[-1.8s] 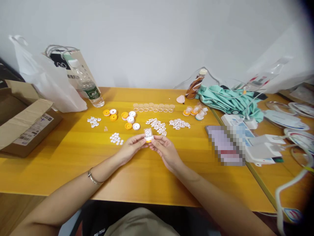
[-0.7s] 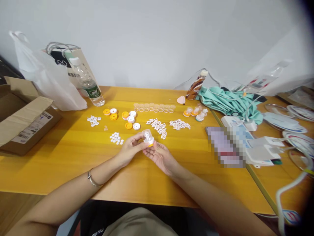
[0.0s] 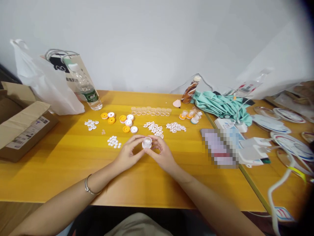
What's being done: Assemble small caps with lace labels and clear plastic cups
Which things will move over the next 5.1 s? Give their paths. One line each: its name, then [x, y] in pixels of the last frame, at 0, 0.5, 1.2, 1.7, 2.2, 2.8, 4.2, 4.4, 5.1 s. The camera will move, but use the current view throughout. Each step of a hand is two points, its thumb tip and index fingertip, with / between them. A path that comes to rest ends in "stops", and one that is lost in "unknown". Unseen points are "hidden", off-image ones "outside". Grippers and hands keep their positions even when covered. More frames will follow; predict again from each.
assembled cap with clear cup: [147, 143] [194, 120] hidden hidden hidden hidden hidden hidden hidden
left hand: [146, 149]/[149, 140] [150, 168]/[150, 145] unknown
right hand: [146, 148]/[147, 139] [184, 120]/[189, 116] [182, 115]/[187, 108] [188, 112]/[189, 108] [157, 156]/[155, 142] [156, 168]/[152, 153] stops

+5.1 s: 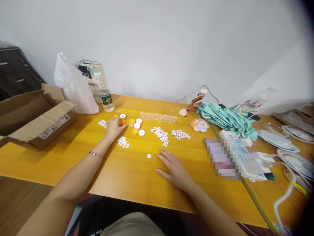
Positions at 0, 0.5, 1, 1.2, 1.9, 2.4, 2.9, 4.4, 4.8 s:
orange cap: [122, 122] [131, 123] [149, 156] [148, 151] stops
left hand: [125, 124]/[122, 121] [135, 130]/[134, 125] [153, 162]/[153, 154] [150, 156]/[152, 149] [136, 139]/[139, 135] [113, 130]/[115, 130] [113, 129]/[113, 131] [144, 151]/[149, 150] [145, 151]/[150, 149]
right hand: [159, 169]/[157, 155] [159, 169]/[157, 155] [159, 169]/[157, 155] [157, 166]/[156, 153] [148, 152]/[148, 146] stops

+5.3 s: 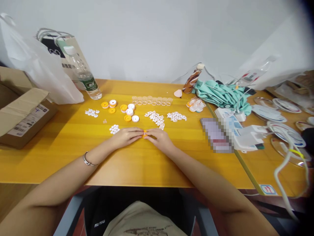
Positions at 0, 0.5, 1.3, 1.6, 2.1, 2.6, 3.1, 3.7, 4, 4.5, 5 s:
small white round insert: hidden hidden hidden hidden hidden hidden hidden [119, 130] [124, 131] [133, 133] [142, 134]
left hand: [140, 137]/[145, 135] [140, 137]/[145, 136] [139, 138]/[145, 136] [139, 140]/[145, 137] [140, 141]/[144, 137] [115, 125]/[116, 125] [116, 130]/[116, 130] [121, 127]/[120, 128] [138, 134]/[138, 134] [140, 137]/[141, 136] [135, 132]/[138, 129]

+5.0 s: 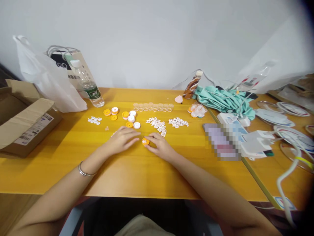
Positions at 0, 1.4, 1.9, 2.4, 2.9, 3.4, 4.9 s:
left hand: [136, 139]/[140, 136] [122, 141]/[122, 143] [133, 140]/[135, 140] [145, 146]/[145, 137] [147, 144]/[146, 139] [146, 145]/[146, 139] [145, 141]/[146, 142]
right hand: [146, 145]/[143, 140] [147, 144]/[144, 136] [151, 141]/[146, 138] [152, 140]/[147, 138] [150, 142]/[147, 142] stops

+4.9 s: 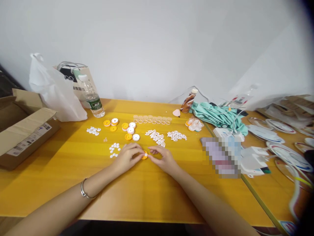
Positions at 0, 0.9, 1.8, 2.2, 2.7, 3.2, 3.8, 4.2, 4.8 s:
orange cap: [145, 156] [147, 153] [150, 153] [153, 153] [153, 152] [152, 153] [152, 152] [153, 153] [153, 156]
white cap: [136, 137] [136, 137] [141, 143] [144, 147] [145, 148] [146, 149] [146, 150] [148, 151] [149, 155]
left hand: [144, 155]/[145, 155] [137, 143]/[138, 138] [141, 144]/[144, 137] [142, 152]/[145, 141] [142, 152]/[145, 144] [144, 153]/[149, 142] [145, 153]/[149, 144] [145, 156]/[150, 146] [145, 158]/[154, 150]
right hand: [149, 156]/[147, 151] [145, 159]/[147, 150] [149, 158]/[148, 146] [151, 159]/[150, 148] [151, 159]/[150, 148] [151, 160]/[149, 148] [151, 160]/[149, 145] [150, 160]/[149, 146] [149, 161]/[146, 151]

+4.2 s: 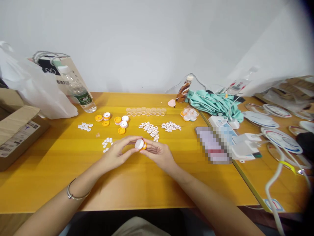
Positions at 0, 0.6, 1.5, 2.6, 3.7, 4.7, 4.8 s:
white lace label: hidden hidden hidden hidden [168, 130] [131, 153] [132, 152]
left hand: [136, 149]/[141, 139] [136, 151]/[145, 143] [136, 153]/[144, 146] [137, 152]/[141, 146] [132, 163]/[133, 144] [127, 156]/[131, 150] [129, 157]/[132, 150]
right hand: [141, 153]/[140, 139] [140, 154]/[137, 144] [140, 156]/[138, 146] [140, 151]/[140, 147] [168, 132]/[168, 129] [132, 149]/[133, 149] [132, 152]/[133, 152]

